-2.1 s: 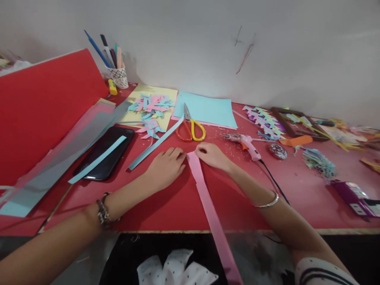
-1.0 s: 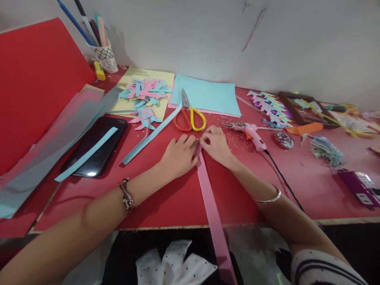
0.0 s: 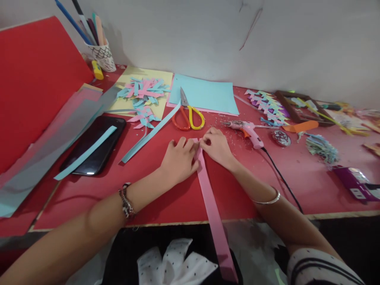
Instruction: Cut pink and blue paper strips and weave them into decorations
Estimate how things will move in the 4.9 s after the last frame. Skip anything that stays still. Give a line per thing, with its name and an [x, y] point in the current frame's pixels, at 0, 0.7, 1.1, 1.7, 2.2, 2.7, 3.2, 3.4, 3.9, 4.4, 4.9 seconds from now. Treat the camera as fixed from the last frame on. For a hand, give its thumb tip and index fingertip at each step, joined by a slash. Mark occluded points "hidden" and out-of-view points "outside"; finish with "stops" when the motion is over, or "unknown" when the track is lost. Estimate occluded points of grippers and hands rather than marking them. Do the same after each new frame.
wide pink paper strip: [210, 204] [210, 204] [211, 204] [216, 204] [215, 204] [216, 202] [217, 199] [218, 200] [219, 200] [207, 182] [203, 188]
thin pink paper strip: hidden hidden hidden hidden [202, 144] [206, 144] [204, 144] [208, 145] [212, 149] [197, 143] [193, 141]
left hand: [197, 158]/[196, 146] [198, 162]/[198, 146] [198, 162]/[197, 146] [202, 166]/[198, 153] [202, 171]/[200, 151] [203, 175]/[202, 157] [206, 178]/[203, 160] [207, 182]/[206, 161] [208, 183]/[207, 162] [199, 179]/[199, 163] [196, 178]/[195, 161]
right hand: [202, 141]/[205, 147] [202, 142]/[205, 151] [201, 143]/[201, 149] [202, 145]/[206, 152] [204, 150]/[206, 157] [207, 149]/[209, 157] [207, 153]/[210, 162] [209, 154]/[212, 163] [214, 161]/[216, 170] [202, 155]/[207, 164] [198, 155]/[202, 163]

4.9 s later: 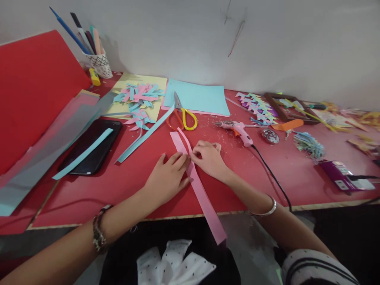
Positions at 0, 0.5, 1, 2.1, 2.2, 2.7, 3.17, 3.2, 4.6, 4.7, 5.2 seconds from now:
wide pink paper strip: [197, 184] [199, 183] [198, 184] [198, 184] [198, 184] [199, 185] [197, 184] [197, 184] [190, 176] [190, 176] [185, 172]
thin pink paper strip: [186, 141] [187, 143] [188, 143] [206, 144] [205, 144] [207, 149] [204, 151] [204, 151] [205, 153] [207, 153] [199, 150]
left hand: [190, 175]/[190, 160] [192, 184]/[193, 164] [192, 185]/[191, 164] [195, 193]/[196, 168] [195, 195]/[197, 170] [197, 199]/[197, 170] [199, 201]/[197, 175] [199, 201]/[197, 175] [198, 218]/[199, 180] [196, 218]/[197, 180] [199, 224]/[197, 190]
right hand: [192, 154]/[195, 161] [194, 158]/[197, 165] [194, 159]/[191, 149] [201, 165]/[195, 161] [203, 166]/[197, 159] [205, 170]/[199, 164] [203, 173]/[198, 165] [203, 174]/[198, 165] [206, 179]/[198, 170] [208, 178]/[200, 171] [199, 174]/[194, 165]

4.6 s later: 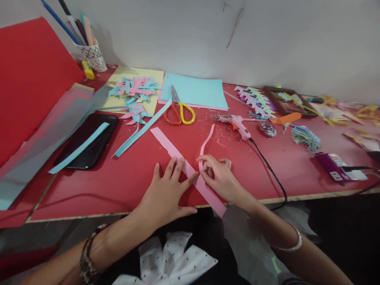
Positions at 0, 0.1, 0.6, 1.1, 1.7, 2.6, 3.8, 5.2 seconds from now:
wide pink paper strip: [188, 169] [188, 170] [183, 165] [181, 164] [181, 163] [179, 161] [181, 164] [181, 164]
thin pink paper strip: [203, 146] [204, 147] [197, 143] [195, 145] [202, 150] [197, 157] [223, 177] [149, 126]
left hand: [196, 209]/[197, 173] [194, 209]/[195, 173] [197, 214]/[195, 182] [198, 216]/[194, 182] [197, 225]/[202, 185] [195, 232]/[207, 188] [199, 220]/[205, 184] [134, 147]/[144, 144]
right hand: [204, 171]/[196, 163] [206, 171]/[198, 164] [197, 167]/[192, 158] [201, 173]/[193, 165] [208, 179]/[199, 171] [210, 187]/[203, 177] [233, 196]/[223, 189] [168, 89]/[162, 89]

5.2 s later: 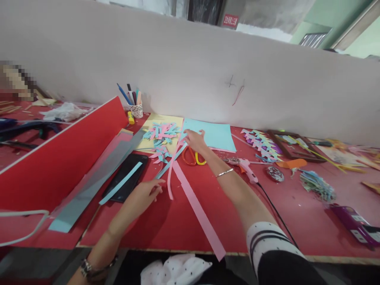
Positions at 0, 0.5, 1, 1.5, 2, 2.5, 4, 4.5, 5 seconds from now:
wide pink paper strip: [195, 204] [199, 213] [201, 218] [199, 210] [199, 200] [210, 197] [196, 201] [196, 201] [201, 200]
left hand: [159, 186]/[166, 182] [168, 193]/[170, 182] [165, 192]/[170, 178] [185, 198]/[182, 211] [180, 202]/[181, 205] [171, 210]/[175, 208] [170, 204]/[162, 210] [160, 204]/[160, 204] [176, 230]/[177, 210]
right hand: [187, 137]/[182, 136] [180, 190]/[177, 176] [191, 199]/[178, 183] [192, 204]/[180, 204] [199, 200]/[197, 207] [188, 209]/[181, 206] [182, 202]/[185, 206] stops

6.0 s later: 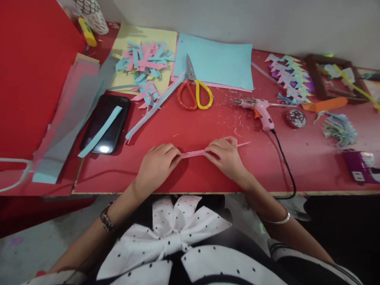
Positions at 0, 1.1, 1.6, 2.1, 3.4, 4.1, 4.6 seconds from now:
wide pink paper strip: [200, 153] [197, 153] [197, 153] [197, 153] [189, 156] [188, 155] [185, 155]
left hand: [181, 157]/[178, 158] [188, 154]/[182, 155] [187, 153]/[181, 155] [179, 155]/[173, 156] [164, 156]/[157, 160] [152, 154]/[153, 159] [151, 155]/[151, 160]
right hand: [202, 150]/[203, 154] [215, 145]/[218, 151] [234, 142]/[236, 149] [238, 142]/[240, 147] [179, 155]/[183, 158] [167, 158]/[173, 160] [176, 155]/[182, 158]

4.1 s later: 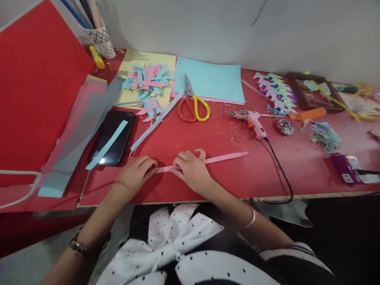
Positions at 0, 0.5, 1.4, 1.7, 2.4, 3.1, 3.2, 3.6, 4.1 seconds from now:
left hand: [156, 164]/[156, 169] [155, 165]/[155, 169] [178, 164]/[170, 168] [176, 164]/[169, 168] [157, 166]/[149, 174] [191, 182]/[190, 167] [191, 183]/[190, 167] [194, 187]/[189, 167] [193, 185]/[185, 165]
right hand: [170, 167]/[176, 169] [178, 165]/[184, 167] [189, 162]/[194, 165] [190, 159]/[196, 164] [189, 160]/[197, 163] [191, 159]/[197, 163] [194, 161]/[198, 162] [201, 154]/[207, 161] [212, 157]/[213, 160]

